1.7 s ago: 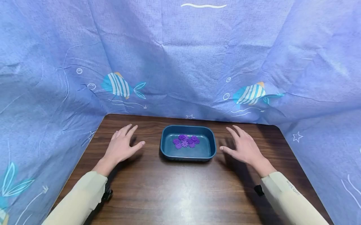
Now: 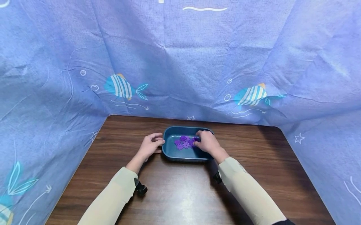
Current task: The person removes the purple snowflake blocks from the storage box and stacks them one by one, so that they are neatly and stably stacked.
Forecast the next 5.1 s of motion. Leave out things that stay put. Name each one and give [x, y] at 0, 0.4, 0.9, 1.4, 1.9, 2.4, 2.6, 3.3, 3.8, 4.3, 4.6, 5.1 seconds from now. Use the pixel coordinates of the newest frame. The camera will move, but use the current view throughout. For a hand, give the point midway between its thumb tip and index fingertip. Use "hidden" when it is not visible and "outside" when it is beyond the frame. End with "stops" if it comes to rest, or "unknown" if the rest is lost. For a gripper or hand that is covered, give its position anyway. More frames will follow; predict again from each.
purple snowflake block: [193, 140] [194, 140] [194, 140] [193, 140] [194, 139] [196, 138] [200, 137] [214, 138] [223, 142] [229, 146] stops
right hand: [195, 140] [194, 140] [194, 140] [193, 139] [194, 139] [195, 138] [198, 137] [214, 138] [224, 143] [231, 147] stops

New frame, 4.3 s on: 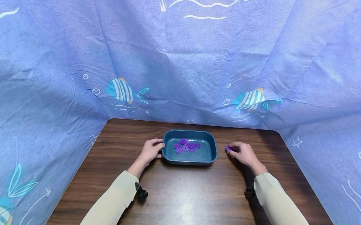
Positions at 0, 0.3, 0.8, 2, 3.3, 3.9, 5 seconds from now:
right hand: [231, 150] [231, 151] [231, 151] [224, 143] [195, 144] stops

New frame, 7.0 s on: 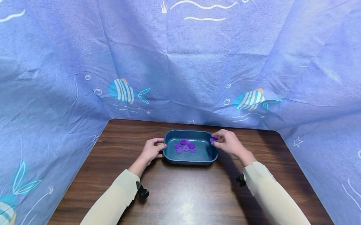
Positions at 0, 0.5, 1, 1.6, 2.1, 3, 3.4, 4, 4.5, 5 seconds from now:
purple snowflake block: [213, 140] [222, 143] [229, 147] stops
right hand: [213, 141] [223, 144] [230, 147] [231, 150] [230, 150] [231, 150] [230, 148] [215, 139] [197, 142] [191, 145]

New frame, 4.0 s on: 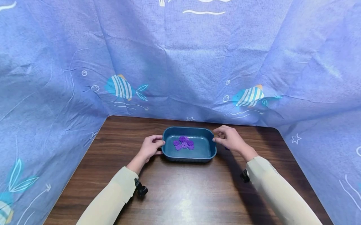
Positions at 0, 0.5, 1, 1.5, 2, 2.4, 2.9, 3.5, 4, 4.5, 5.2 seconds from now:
purple snowflake block: [190, 143] [190, 143] [190, 143] [190, 142] [190, 143] [190, 142] [190, 142] [194, 141] [200, 141] [207, 141] [222, 142]
right hand: [214, 137] [196, 139] [190, 143] [190, 143] [190, 143] [189, 143] [190, 143] [193, 141] [199, 142] [206, 142] [223, 142]

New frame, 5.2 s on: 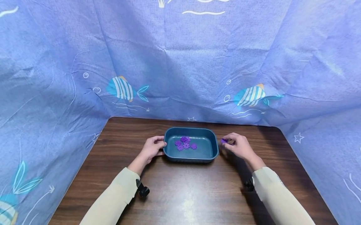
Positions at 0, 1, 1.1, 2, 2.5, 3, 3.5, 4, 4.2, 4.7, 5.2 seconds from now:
purple snowflake block: [224, 142] [230, 146] stops
right hand: [225, 142] [232, 147] [232, 147] [231, 147] [231, 146] [221, 135] [203, 136] [192, 145] stops

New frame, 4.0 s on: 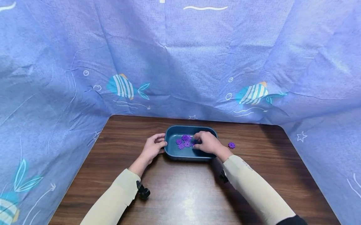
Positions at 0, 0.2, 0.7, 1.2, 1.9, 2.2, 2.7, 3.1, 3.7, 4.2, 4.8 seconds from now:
purple snowflake block: [195, 145] [196, 144] [196, 144] [196, 144] [194, 144] [196, 141] [205, 136] [213, 137] [225, 139] [232, 143] [231, 144]
right hand: [193, 143] [194, 145] [193, 146] [193, 146] [193, 145] [195, 141] [205, 137] [213, 137] [227, 140] [234, 145] [234, 146]

